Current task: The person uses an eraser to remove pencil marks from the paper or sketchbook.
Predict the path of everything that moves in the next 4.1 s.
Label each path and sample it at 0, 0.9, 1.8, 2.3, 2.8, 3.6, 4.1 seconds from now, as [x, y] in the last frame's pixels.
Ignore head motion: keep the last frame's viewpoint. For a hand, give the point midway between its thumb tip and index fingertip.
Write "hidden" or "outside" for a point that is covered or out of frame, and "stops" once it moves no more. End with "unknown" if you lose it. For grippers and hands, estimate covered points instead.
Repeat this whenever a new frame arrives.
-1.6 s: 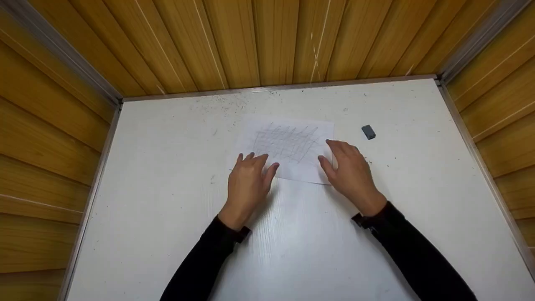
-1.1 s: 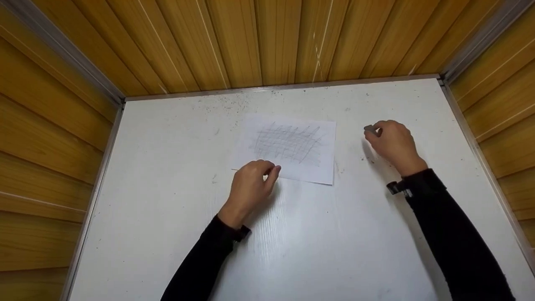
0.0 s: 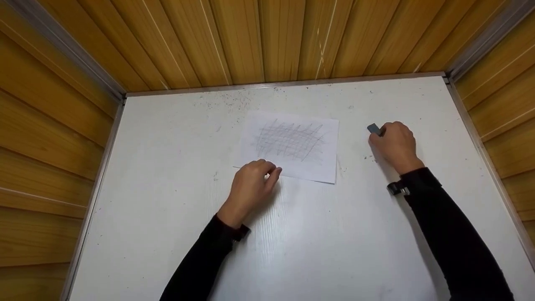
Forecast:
small blue-gray eraser: [374, 130] [331, 137] [305, 161] [301, 155] [303, 155] [304, 156] [311, 154]
left hand: [282, 175] [290, 159] [303, 164] [299, 159] [301, 159] [304, 161] [291, 154]
right hand: [382, 143] [342, 144] [313, 163] [315, 157] [309, 161] [308, 165] [317, 160]

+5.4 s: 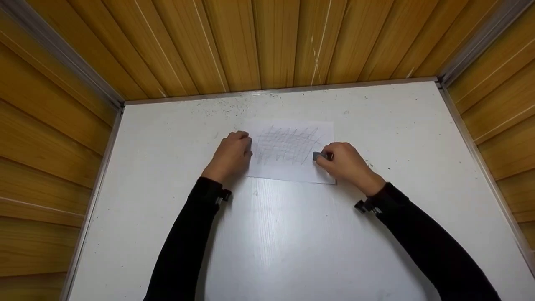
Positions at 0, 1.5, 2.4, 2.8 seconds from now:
small blue-gray eraser: [318, 156] [324, 156] [281, 139] [281, 139]
white paper with pencil marks: [283, 150] [299, 158] stops
left hand: [255, 152] [274, 171] stops
right hand: [325, 164] [333, 161] [288, 150] [288, 149]

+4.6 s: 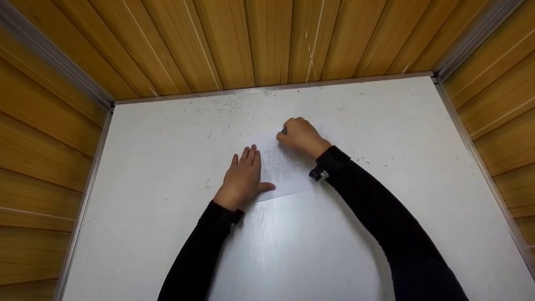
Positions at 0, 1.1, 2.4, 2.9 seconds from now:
small blue-gray eraser: [284, 131] [276, 136] [284, 133] [324, 124]
right hand: [290, 141] [283, 145] [290, 141] [324, 134]

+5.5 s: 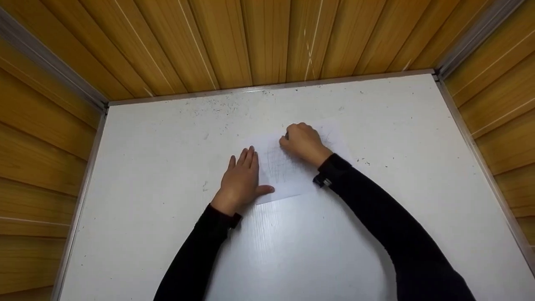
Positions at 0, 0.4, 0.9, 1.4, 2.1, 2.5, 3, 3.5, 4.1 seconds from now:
small blue-gray eraser: [287, 135] [324, 128] [270, 141] [323, 129] [283, 139] [333, 131] [268, 144] [323, 132] [271, 140]
right hand: [293, 144] [325, 138] [276, 150] [326, 140] [288, 149] [333, 140] [275, 151] [325, 143] [277, 150]

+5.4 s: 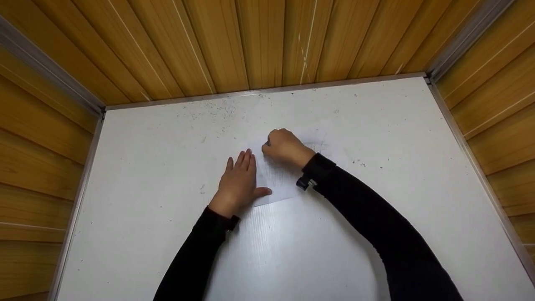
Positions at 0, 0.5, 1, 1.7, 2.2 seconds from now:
small blue-gray eraser: [268, 143] [316, 133] [280, 142] [326, 133] [293, 139]
right hand: [276, 153] [318, 144] [285, 151] [328, 145] [300, 148]

